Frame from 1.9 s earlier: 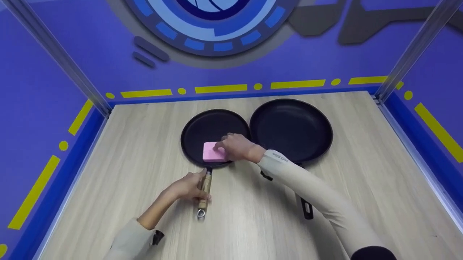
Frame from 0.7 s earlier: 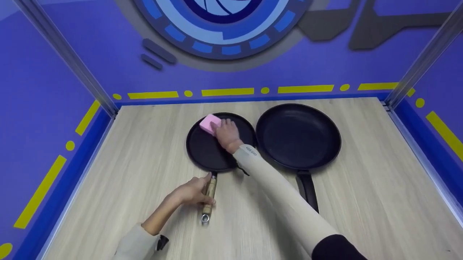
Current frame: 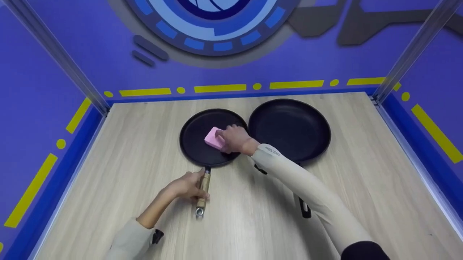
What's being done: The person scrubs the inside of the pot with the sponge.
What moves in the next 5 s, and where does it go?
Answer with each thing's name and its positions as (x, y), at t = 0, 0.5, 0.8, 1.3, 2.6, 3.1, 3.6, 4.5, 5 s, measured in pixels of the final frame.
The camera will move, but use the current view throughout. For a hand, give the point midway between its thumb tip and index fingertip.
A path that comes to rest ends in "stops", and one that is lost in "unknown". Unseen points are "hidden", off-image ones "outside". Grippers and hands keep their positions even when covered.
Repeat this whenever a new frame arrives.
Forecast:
pink sponge: (216, 139) (240, 116) (269, 110) (278, 125) (289, 110) (312, 117) (324, 137) (274, 145) (267, 119)
left hand: (209, 185) (210, 184) (216, 176) (273, 177) (308, 187) stops
right hand: (223, 145) (246, 122) (274, 116) (284, 131) (292, 117) (315, 123) (324, 140) (277, 144) (266, 121)

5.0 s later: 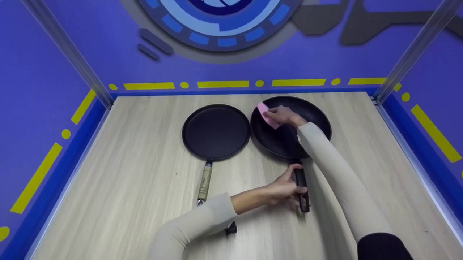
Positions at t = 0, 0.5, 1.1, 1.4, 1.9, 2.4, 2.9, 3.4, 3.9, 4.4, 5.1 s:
pink sponge: (268, 116) (282, 112) (268, 124) (269, 133) (282, 113) (273, 130) (273, 121) (287, 117) (271, 137) (290, 115) (273, 140)
right hand: (268, 117) (284, 117) (272, 131) (272, 139) (284, 121) (276, 134) (279, 126) (290, 122) (274, 140) (293, 119) (278, 143)

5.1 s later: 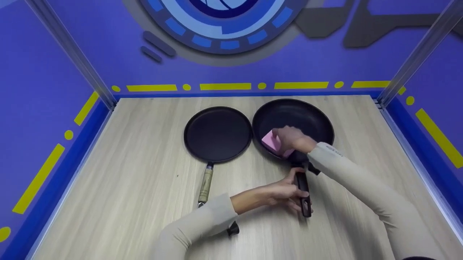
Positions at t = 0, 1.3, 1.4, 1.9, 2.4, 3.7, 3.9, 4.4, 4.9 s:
pink sponge: (275, 143) (292, 134) (288, 141) (286, 144) (303, 127) (269, 133) (269, 129) (279, 110) (300, 110)
right hand: (280, 147) (297, 141) (294, 146) (294, 148) (308, 132) (274, 139) (272, 132) (282, 115) (305, 115)

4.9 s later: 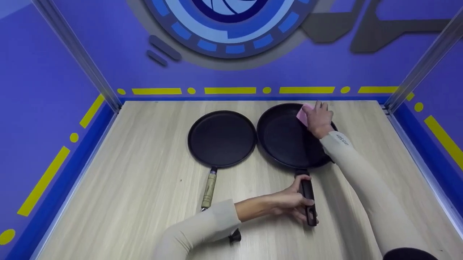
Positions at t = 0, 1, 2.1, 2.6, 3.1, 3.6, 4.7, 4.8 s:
pink sponge: (305, 115) hidden (274, 127) (282, 127) (276, 143) (295, 121) (302, 125) (297, 128)

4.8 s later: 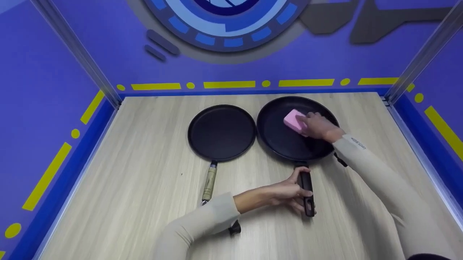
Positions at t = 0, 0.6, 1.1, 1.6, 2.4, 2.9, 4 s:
pink sponge: (297, 121) (295, 128) (292, 134) (287, 146) (307, 119) (319, 127) (286, 121)
right hand: (300, 129) (301, 135) (298, 140) (294, 150) (314, 124) (322, 134) (293, 130)

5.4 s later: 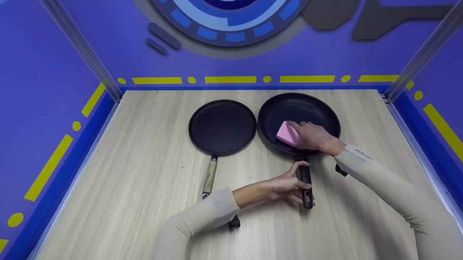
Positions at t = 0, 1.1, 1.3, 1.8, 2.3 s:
pink sponge: (290, 134) (356, 118) (358, 124) (355, 132) (358, 134)
left hand: (312, 178) (313, 179) (313, 178) (313, 178) (300, 173)
right hand: (294, 136) (359, 125) (362, 130) (360, 137) (363, 135)

